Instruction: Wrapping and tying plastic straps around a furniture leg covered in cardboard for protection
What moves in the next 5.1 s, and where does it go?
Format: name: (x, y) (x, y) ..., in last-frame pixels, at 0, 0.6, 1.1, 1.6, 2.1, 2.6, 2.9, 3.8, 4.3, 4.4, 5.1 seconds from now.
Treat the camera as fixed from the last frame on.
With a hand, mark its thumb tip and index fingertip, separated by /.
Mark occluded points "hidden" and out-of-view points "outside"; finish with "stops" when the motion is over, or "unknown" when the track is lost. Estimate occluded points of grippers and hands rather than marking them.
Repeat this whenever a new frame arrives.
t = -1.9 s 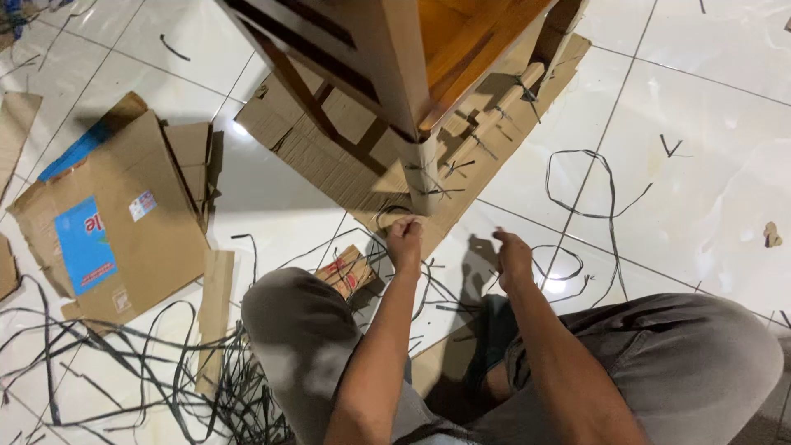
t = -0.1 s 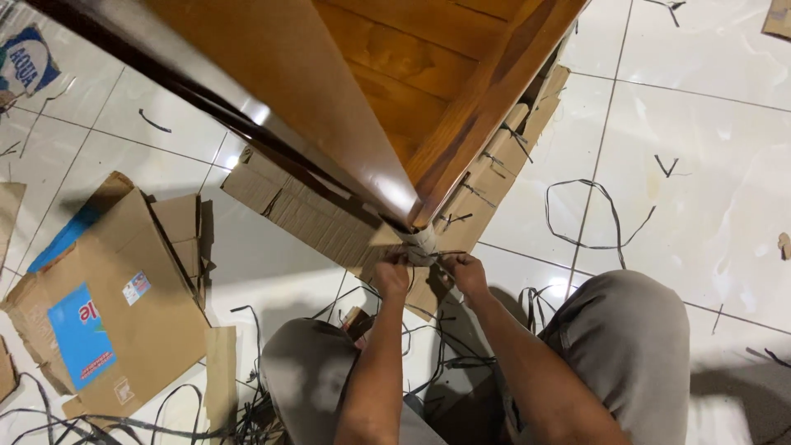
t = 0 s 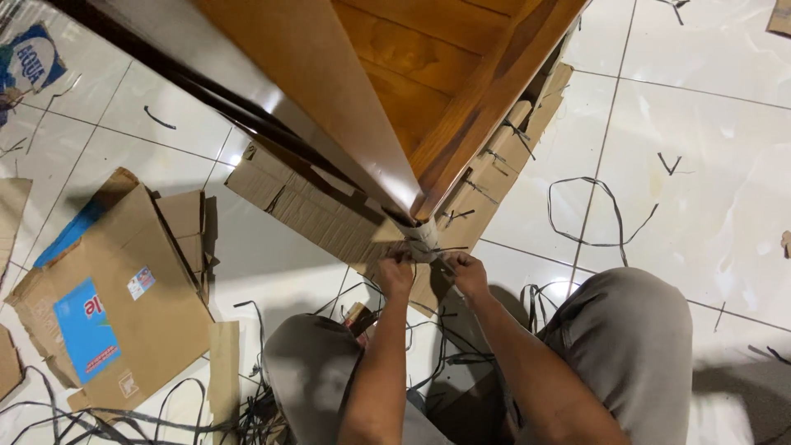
black plastic strap: (428, 252) (413, 270) (412, 275) (410, 279) (408, 280) (402, 277) stops
left hand: (401, 262)/(401, 262) (424, 271)/(422, 266) (427, 275)/(423, 273) (421, 283)/(418, 278) (420, 293)/(416, 284) (409, 291)/(407, 281) (407, 287)/(408, 282) (394, 273)/(402, 270) (401, 273)/(409, 269) (405, 283)/(411, 270) (388, 281)/(389, 280)
right hand: (446, 257)/(443, 260) (438, 297)/(431, 293) (432, 312)/(423, 304) (430, 287)/(431, 282) (412, 281)/(418, 281) (412, 284)/(416, 283) (410, 292)/(403, 286) (411, 284)/(410, 288) (414, 279)/(418, 283) (413, 279)/(418, 280) (419, 289)/(421, 278)

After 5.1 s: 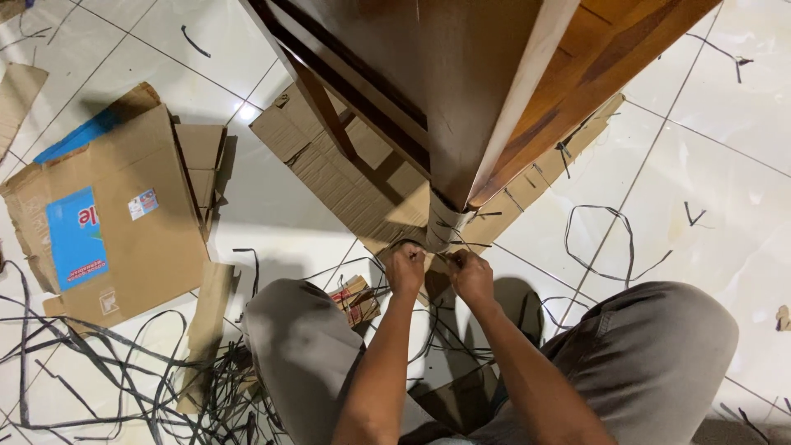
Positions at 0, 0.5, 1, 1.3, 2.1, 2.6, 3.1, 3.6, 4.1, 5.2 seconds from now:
left hand: (420, 254)/(420, 253) (414, 250)/(417, 257) (450, 265)/(448, 265) (451, 268)/(447, 264) (441, 269)/(441, 263) (447, 268)/(449, 261) (441, 255)/(430, 257) (438, 256)/(427, 257) (439, 256)/(433, 257) (441, 260)/(441, 254)
right hand: (450, 267)/(453, 258) (454, 269)/(459, 262) (459, 271)/(459, 271) (451, 278)/(451, 277) (445, 259)/(447, 260) (456, 263)/(453, 258) (448, 266)/(453, 263) (447, 263)/(455, 262) (449, 263)/(450, 260) (448, 262)/(447, 260)

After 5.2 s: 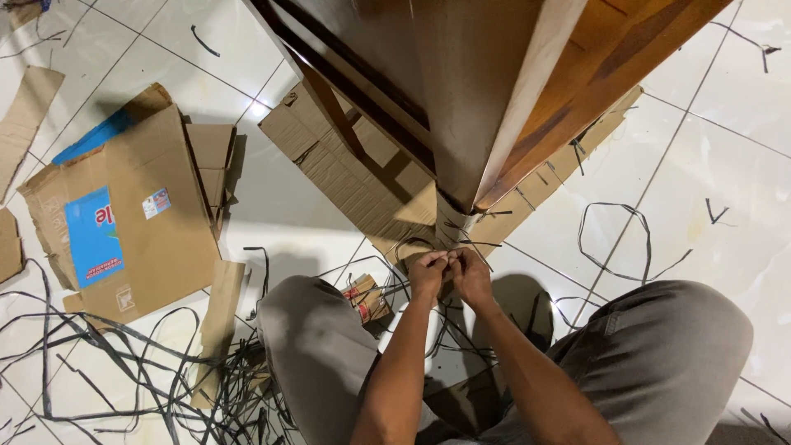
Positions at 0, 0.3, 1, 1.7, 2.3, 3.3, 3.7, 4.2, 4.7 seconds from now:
brown wooden chair: (460, 96) (460, 96) (460, 96) (460, 96) (460, 96) (473, 69) (474, 66) (465, 43) (465, 38)
large flat cardboard sheet: (433, 155) (433, 155) (433, 155) (433, 155) (433, 155) (433, 155) (439, 165) (415, 157) (416, 150)
black plastic strap: (449, 253) (448, 254) (449, 253) (450, 249) (435, 244) (460, 249) hidden hidden hidden
left hand: (444, 257)/(445, 252) (446, 256)/(445, 252) (434, 250)/(437, 250) (430, 245)/(431, 244) (412, 236)/(398, 235) (433, 227)/(421, 212) (453, 236)/(449, 225) (481, 231)/(476, 192) (296, 36)/(280, 38)
right hand: (451, 260)/(451, 257) (452, 259)/(451, 257) (461, 259)/(461, 262) (457, 268)/(461, 264) (487, 260)/(486, 263) (532, 194)/(572, 150) (534, 189)/(581, 151) (584, 125)/(611, 89) (534, 156)/(596, 112)

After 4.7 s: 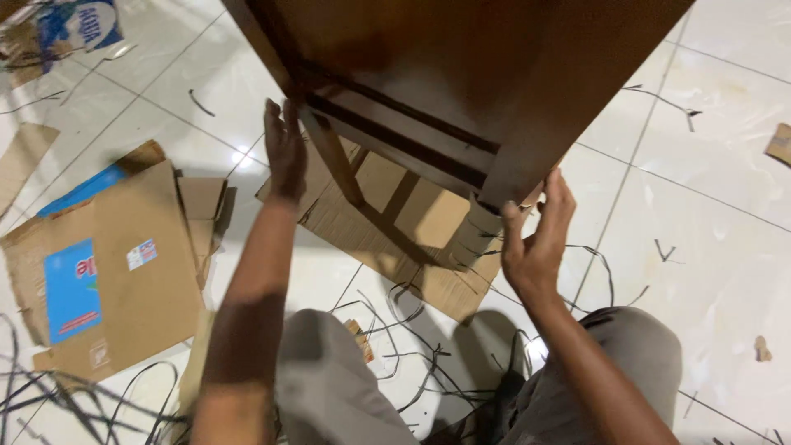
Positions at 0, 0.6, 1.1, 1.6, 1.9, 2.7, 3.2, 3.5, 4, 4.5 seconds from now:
brown wooden chair: (439, 99) (427, 113) (439, 125) (449, 143) (452, 143) (443, 149) stops
large flat cardboard sheet: (402, 198) (398, 202) (397, 224) (397, 235) (397, 235) (391, 217) stops
small cardboard piece with red print: (358, 340) (358, 340) (358, 340) (358, 340) (358, 340) (358, 340) (358, 340) (358, 340) (372, 384) (360, 335)
left hand: (289, 100)/(272, 100) (260, 100)/(291, 102) (288, 212)/(310, 214) (359, 268)/(367, 275) (358, 265)/(365, 271) (387, 279)/(389, 262) (377, 292)/(383, 277) (368, 312)/(376, 304) (366, 351)/(364, 351) (351, 298)/(347, 296)
right hand: (509, 203)/(557, 165) (512, 192)/(552, 150) (590, 145)/(575, 161) (608, 142)/(625, 138) (559, 164)/(599, 140) (506, 218)/(509, 218) (424, 354)/(421, 326) (422, 404)/(418, 384) (426, 432)/(425, 415) (417, 407)/(421, 395)

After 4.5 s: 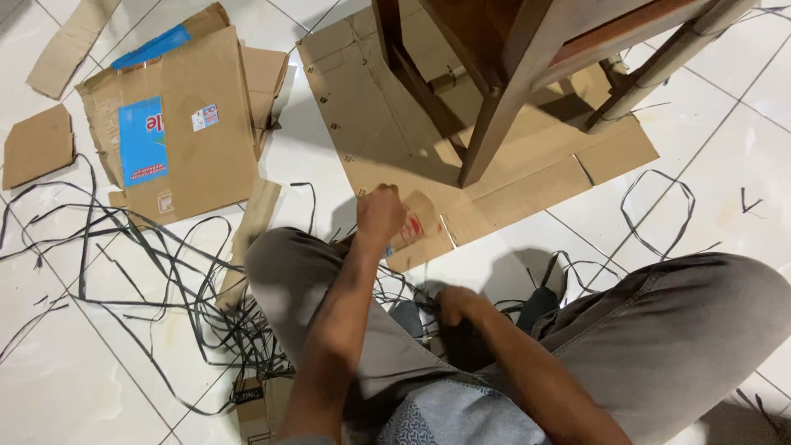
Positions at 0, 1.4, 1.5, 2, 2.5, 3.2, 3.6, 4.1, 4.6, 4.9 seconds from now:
small cardboard piece with red print: (408, 225) (448, 194) (459, 184) (470, 146) (479, 124) (483, 137) (483, 140) (481, 137) (475, 134) (476, 127)
left hand: (396, 204)/(392, 202) (429, 148)/(442, 145) (414, 138)/(437, 132) (471, 152)/(456, 146) (478, 145)/(460, 119) (499, 157)/(468, 133) (506, 159)/(470, 135) (507, 150)/(476, 128) (496, 144)/(481, 126) (493, 145)/(484, 124)
right hand: (439, 320)/(444, 312) (442, 236)/(450, 204) (449, 219)/(462, 189) (472, 164)/(489, 160) (475, 158)/(508, 127) (476, 169)/(503, 138) (469, 174)/(498, 139) (465, 177)/(493, 140) (483, 173)/(495, 145) (501, 126)/(501, 107)

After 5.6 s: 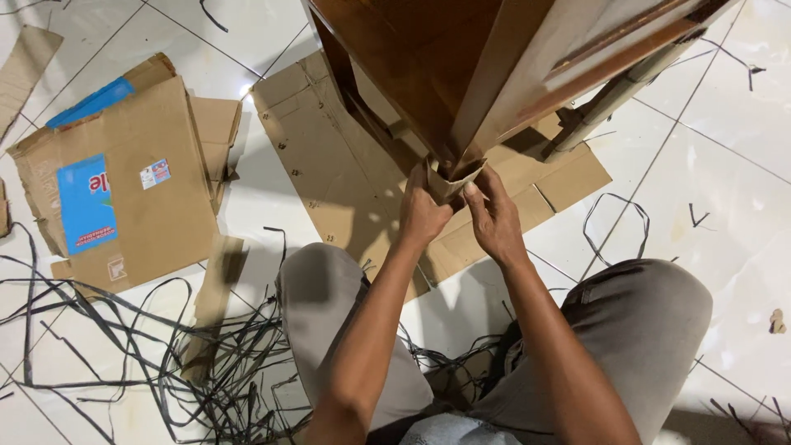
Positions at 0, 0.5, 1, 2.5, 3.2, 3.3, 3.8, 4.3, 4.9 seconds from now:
short black plastic strap: hidden hidden hidden (394, 243) (422, 244) (422, 244) (422, 244) (422, 244) (458, 232)
left hand: (460, 193)/(435, 168) (451, 218)/(418, 172) (384, 219)/(381, 199) (395, 246)/(392, 233) (384, 278)/(384, 269) (383, 278)/(381, 268) (394, 260)/(398, 253) (390, 284)/(385, 278) (434, 274)/(439, 274)
right hand: (466, 182)/(472, 158) (492, 184)/(498, 164) (511, 202)/(502, 195) (416, 260)/(413, 246) (428, 289)/(426, 282) (429, 289)/(427, 283) (433, 274)/(431, 270) (429, 280)/(427, 276) (460, 236)/(453, 231)

